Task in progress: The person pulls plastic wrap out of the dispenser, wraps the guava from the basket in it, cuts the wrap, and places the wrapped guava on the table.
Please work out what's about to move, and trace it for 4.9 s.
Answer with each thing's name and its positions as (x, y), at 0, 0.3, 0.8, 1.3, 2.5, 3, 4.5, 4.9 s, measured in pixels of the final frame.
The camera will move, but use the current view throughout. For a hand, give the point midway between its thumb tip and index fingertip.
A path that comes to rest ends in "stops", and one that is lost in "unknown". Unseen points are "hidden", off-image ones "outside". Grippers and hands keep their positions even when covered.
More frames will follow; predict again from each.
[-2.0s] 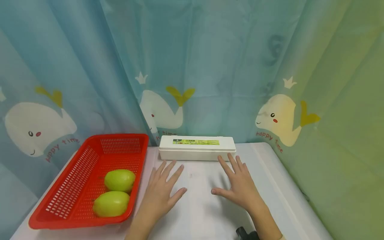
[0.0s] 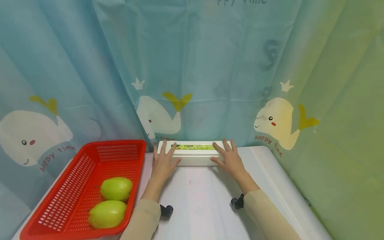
left hand: (178, 151) (178, 152) (177, 156) (183, 160) (181, 158) (181, 157) (182, 150) (182, 149)
right hand: (212, 151) (212, 152) (213, 154) (212, 159) stops

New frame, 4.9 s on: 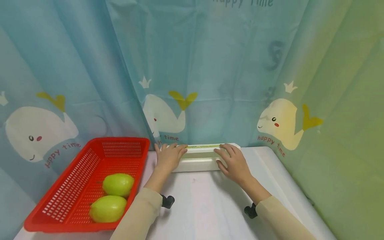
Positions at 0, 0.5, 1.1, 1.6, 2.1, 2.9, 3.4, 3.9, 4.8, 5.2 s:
left hand: (186, 148) (187, 142) (189, 143) (191, 141) unknown
right hand: (216, 156) (217, 151) (215, 144) (212, 142) (212, 141) (211, 143) (218, 153) (215, 156) (213, 153) (212, 155)

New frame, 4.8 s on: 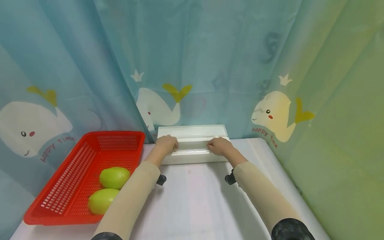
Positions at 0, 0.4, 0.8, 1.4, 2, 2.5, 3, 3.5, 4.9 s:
left hand: (175, 150) (177, 149) (173, 148) (171, 150) (172, 146) (174, 144) (173, 143) (172, 140) (170, 140)
right hand: (207, 147) (207, 148) (204, 146) (206, 146) (203, 148) (190, 149) (186, 149) (189, 152) (198, 149)

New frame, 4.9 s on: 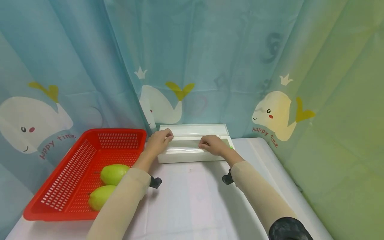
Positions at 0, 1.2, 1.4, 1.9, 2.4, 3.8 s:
clear plastic wrap sheet: (185, 145) (195, 144) (195, 143) (197, 141) (197, 139) (196, 134)
left hand: (172, 138) (174, 139) (173, 139) (175, 135) (173, 131) (170, 125)
right hand: (199, 147) (217, 138) (217, 138) (219, 135) (219, 132) (220, 123)

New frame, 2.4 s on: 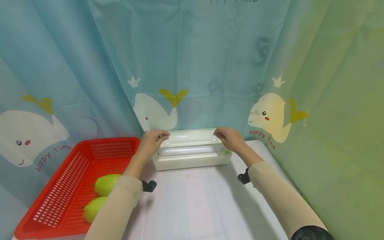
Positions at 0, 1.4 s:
right hand: (215, 136) (215, 127)

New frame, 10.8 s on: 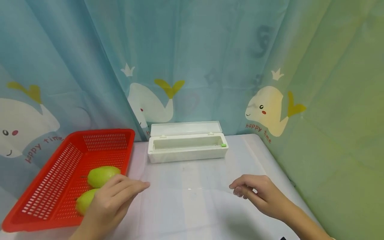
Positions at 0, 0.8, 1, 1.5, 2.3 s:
clear plastic wrap sheet: (189, 173) (188, 186) (188, 187) stops
left hand: (144, 191) (153, 220) (156, 224) (158, 225) (159, 231)
right hand: (236, 191) (231, 217) (227, 221) (223, 222) (221, 220)

